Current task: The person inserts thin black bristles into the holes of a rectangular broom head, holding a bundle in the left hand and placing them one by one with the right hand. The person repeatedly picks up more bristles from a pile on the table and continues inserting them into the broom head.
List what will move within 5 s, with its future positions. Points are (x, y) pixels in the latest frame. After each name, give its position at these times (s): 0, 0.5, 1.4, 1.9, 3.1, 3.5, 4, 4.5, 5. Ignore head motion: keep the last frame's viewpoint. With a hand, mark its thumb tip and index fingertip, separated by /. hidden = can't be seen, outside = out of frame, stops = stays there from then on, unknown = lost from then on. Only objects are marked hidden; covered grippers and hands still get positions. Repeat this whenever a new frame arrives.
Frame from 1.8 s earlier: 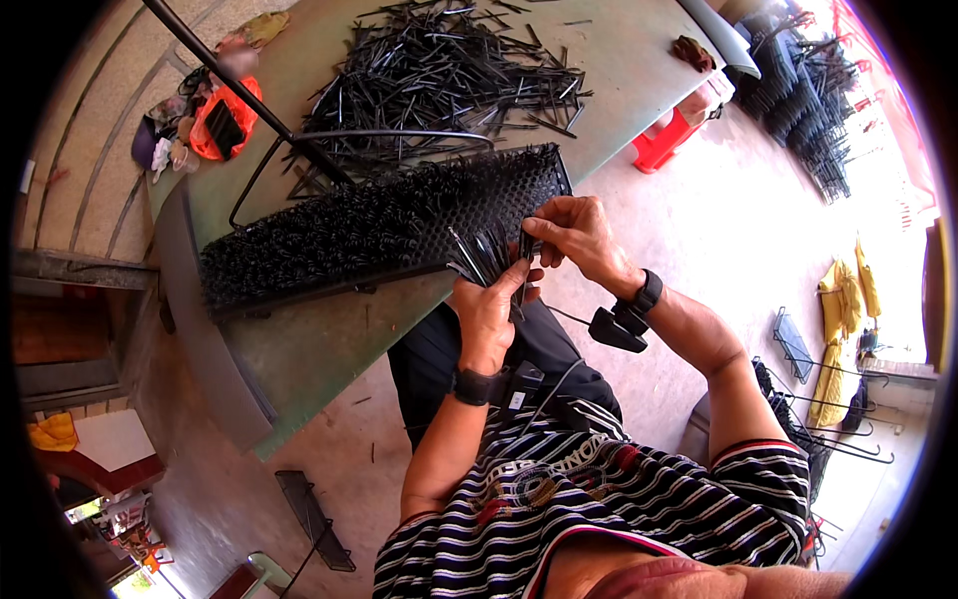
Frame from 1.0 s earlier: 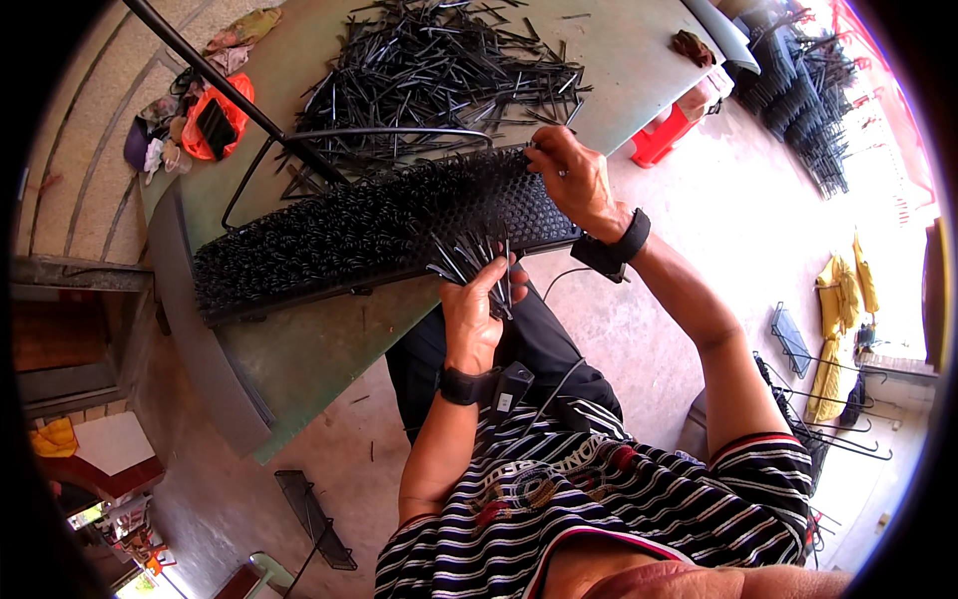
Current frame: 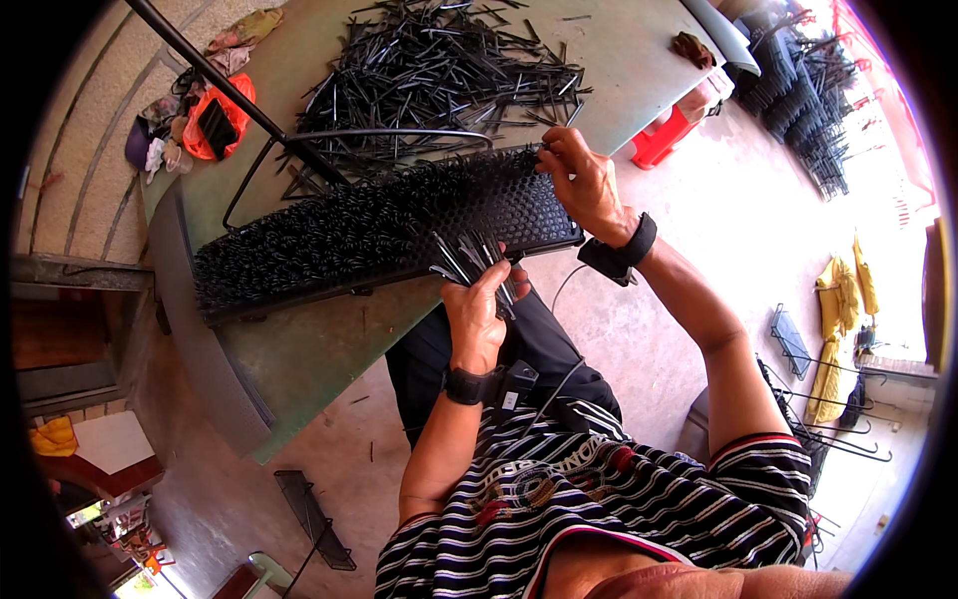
bundle of thin black bristles: (479, 265) (485, 264) (484, 267) (478, 268) (477, 268) (476, 268) (479, 266) (444, 288) (418, 309)
left hand: (508, 261)/(499, 248) (523, 264)/(512, 250) (515, 264)/(504, 249) (504, 264)/(493, 248) (504, 264)/(496, 253) (503, 262)/(497, 256) (511, 264)/(508, 248) (471, 280)/(478, 274) (447, 301)/(443, 286)
right hand: (545, 154)/(547, 143) (516, 216)/(519, 211) (518, 191)/(529, 182) (523, 166)/(528, 149) (530, 169)/(530, 160) (514, 173)/(510, 164) (504, 257)/(529, 262) (509, 293)/(498, 279) (446, 272)/(450, 272)

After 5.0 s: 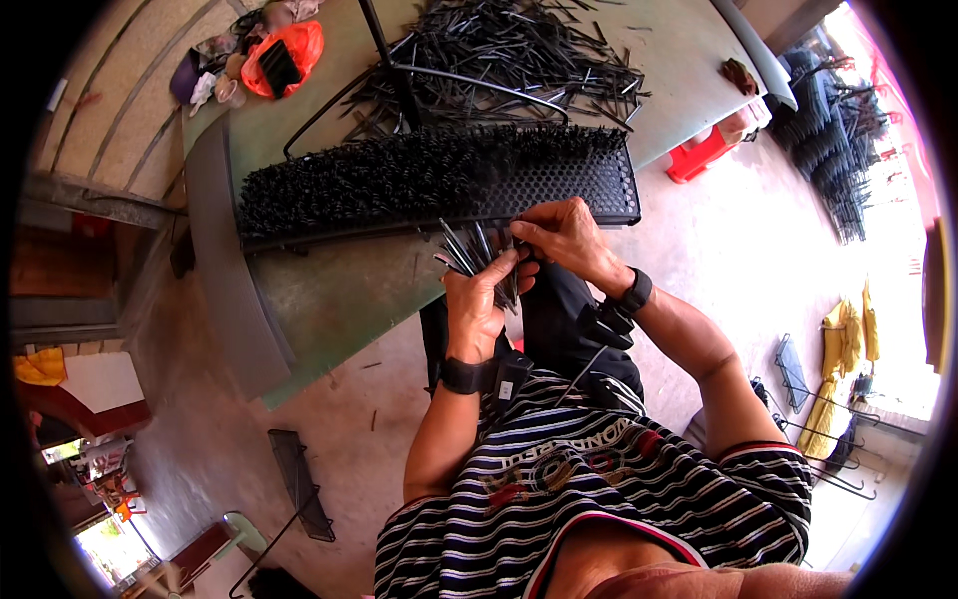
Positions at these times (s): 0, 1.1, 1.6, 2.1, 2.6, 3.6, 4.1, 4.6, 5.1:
right hand: (517, 224)/(516, 227) (542, 150)/(547, 135) (514, 211)/(515, 209) (539, 153)/(544, 140) (516, 221)/(516, 216) (506, 222)/(507, 218) (536, 156)/(545, 143) (515, 205)/(521, 196) (528, 161)/(531, 142)

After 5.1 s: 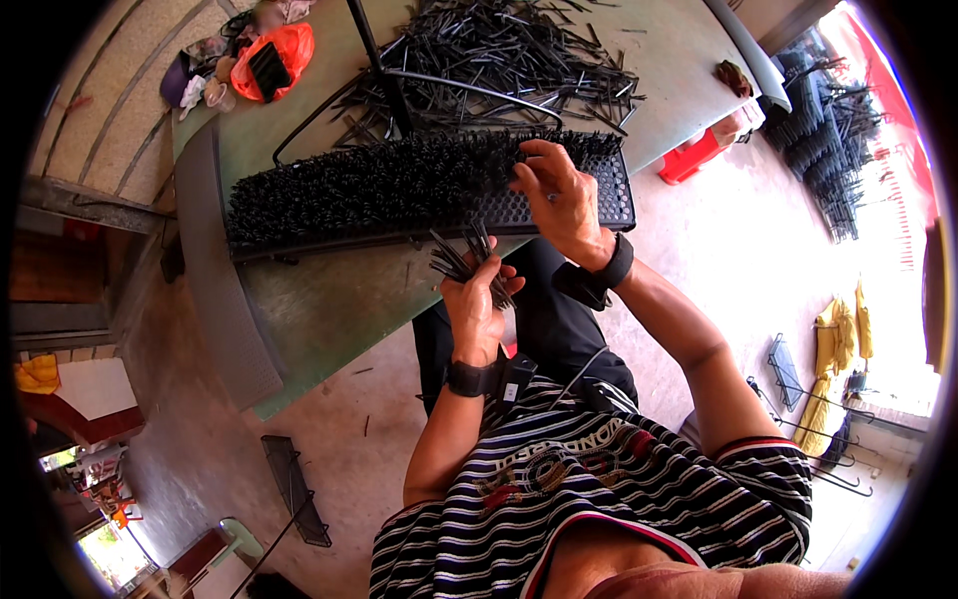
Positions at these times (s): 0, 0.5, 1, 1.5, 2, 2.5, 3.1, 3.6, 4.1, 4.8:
bundle of thin black bristles: (472, 262) (472, 264) (477, 263) (472, 264) (484, 260) (482, 261) (479, 265) (479, 260) (492, 257) (521, 256)
left hand: (497, 255)/(493, 242) (504, 256)/(498, 244) (506, 262)/(502, 249) (501, 258)/(496, 247) (528, 258)/(522, 250) (508, 249)/(511, 242) (506, 254)/(506, 246) (497, 257)/(501, 245) (512, 256)/(517, 249) (540, 260)/(544, 249)
right hand: (522, 170)/(525, 149) (504, 196)/(505, 185) (528, 168)/(528, 154) (501, 194)/(494, 186) (509, 242)/(509, 231) (515, 230)/(507, 218) (524, 215)/(522, 209) (502, 188)/(502, 178) (500, 207)/(494, 192) (541, 169)/(537, 173)

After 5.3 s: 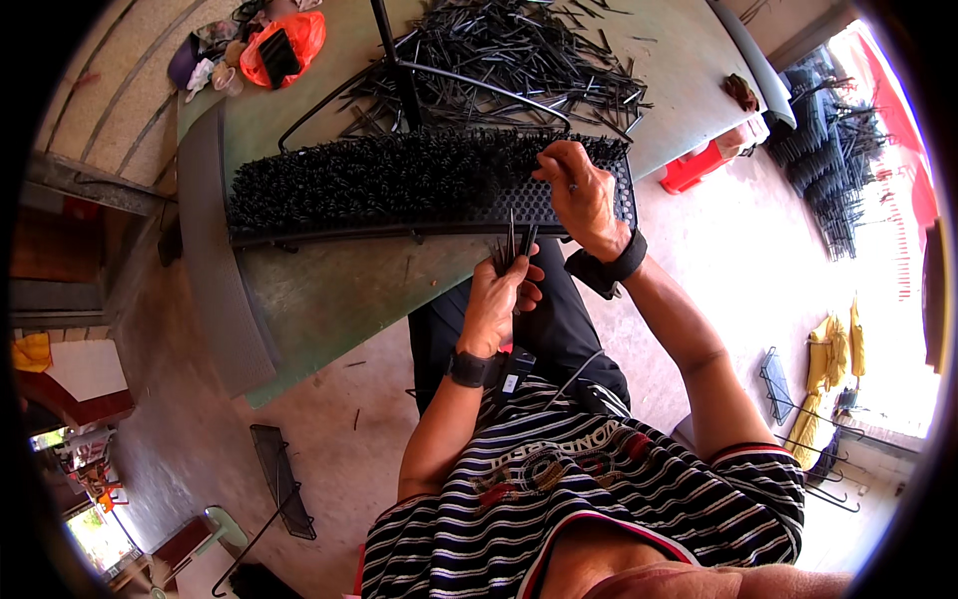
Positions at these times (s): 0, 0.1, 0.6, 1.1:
right hand: (549, 158)/(548, 155) (547, 158)/(547, 154) (534, 169)/(533, 163) (515, 233)/(518, 227)

